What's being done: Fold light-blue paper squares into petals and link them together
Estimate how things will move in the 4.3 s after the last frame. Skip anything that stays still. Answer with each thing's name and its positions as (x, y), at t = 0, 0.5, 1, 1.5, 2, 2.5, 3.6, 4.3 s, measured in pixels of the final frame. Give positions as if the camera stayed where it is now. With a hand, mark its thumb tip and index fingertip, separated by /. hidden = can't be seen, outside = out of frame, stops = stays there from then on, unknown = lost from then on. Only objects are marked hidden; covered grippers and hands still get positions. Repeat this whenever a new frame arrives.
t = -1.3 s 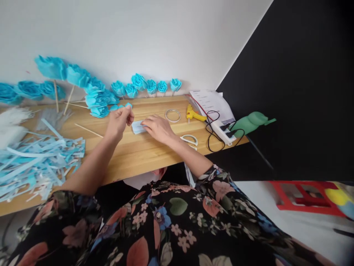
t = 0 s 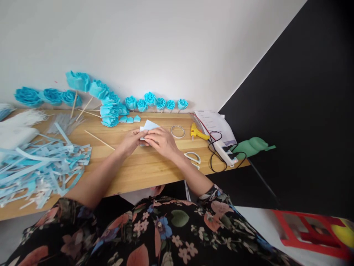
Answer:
light-blue paper squares: (149, 129) (146, 129) (144, 129) (151, 131) (157, 119) (155, 127) (151, 131) (149, 135)
white-handled scissors: (188, 157) (188, 157) (184, 159) (169, 147) stops
left hand: (148, 130)/(149, 135) (144, 127)/(145, 129) (142, 127)/(142, 128) (148, 130)/(148, 135) (144, 125)/(147, 127) (146, 130)/(146, 137) (147, 130)/(142, 136) (151, 135)/(148, 138)
right hand: (146, 138)/(144, 138) (188, 156)/(186, 148) (189, 164)/(187, 154) (165, 131)/(163, 140) (164, 116)/(163, 124) (164, 120)/(161, 121) (159, 125)/(153, 125) (153, 129)/(150, 131)

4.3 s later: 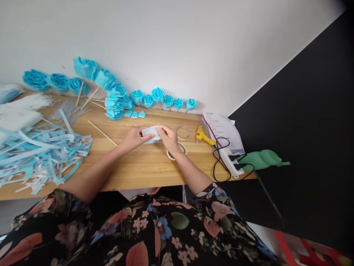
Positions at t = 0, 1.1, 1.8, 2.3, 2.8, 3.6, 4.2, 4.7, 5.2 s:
light-blue paper squares: (152, 133) (149, 128) (149, 129) (148, 128) (148, 128) (149, 126) stops
left hand: (155, 134)/(150, 136) (152, 129)/(149, 130) (152, 129)/(153, 125) (151, 131)/(151, 123) (151, 131)/(150, 119) (151, 128)/(148, 135) (151, 129)/(150, 134) (153, 130)/(150, 131) (151, 128)/(148, 134)
right hand: (157, 127)/(154, 129) (155, 131)/(154, 131) (155, 131)/(155, 130) (155, 131)/(155, 121) (154, 131)/(152, 127) (155, 129)/(153, 126) (155, 129)/(153, 124) (155, 128)/(154, 126) (155, 129)/(155, 127)

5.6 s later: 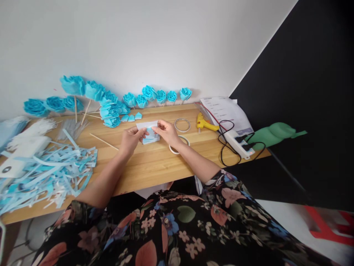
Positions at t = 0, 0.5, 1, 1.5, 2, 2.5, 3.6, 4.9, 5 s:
right hand: (152, 128)/(151, 126) (149, 133)/(146, 125) (152, 128)/(150, 121) (153, 131)/(144, 132) (150, 129)/(150, 130) (151, 128)/(152, 129) (151, 129)/(153, 129) (150, 131)/(149, 127) (150, 130)/(150, 127)

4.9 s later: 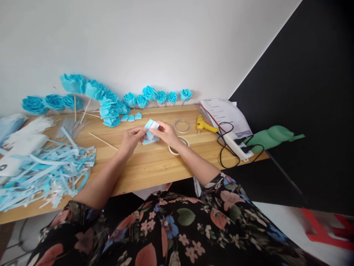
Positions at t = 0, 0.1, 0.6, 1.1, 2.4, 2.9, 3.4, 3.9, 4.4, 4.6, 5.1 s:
right hand: (150, 131)/(149, 127) (150, 130)/(150, 127) (154, 130)/(150, 130) (156, 131)/(150, 131) (152, 128)/(156, 131) (152, 128)/(155, 132) (152, 127)/(156, 132) (153, 126)/(155, 130) (153, 126)/(155, 132) (151, 129)/(154, 133) (151, 129)/(150, 131)

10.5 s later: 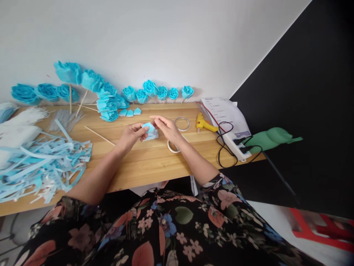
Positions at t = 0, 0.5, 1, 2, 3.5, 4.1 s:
left hand: (150, 128)/(147, 134) (150, 126)/(146, 133) (150, 128)/(146, 135) (152, 130)/(148, 133) (147, 125)/(143, 127) (148, 126)/(145, 128)
right hand: (154, 120)/(148, 119) (151, 124)/(152, 125) (152, 126)/(153, 127) (153, 122)/(149, 118) (169, 128)/(167, 130) (169, 130)/(167, 129)

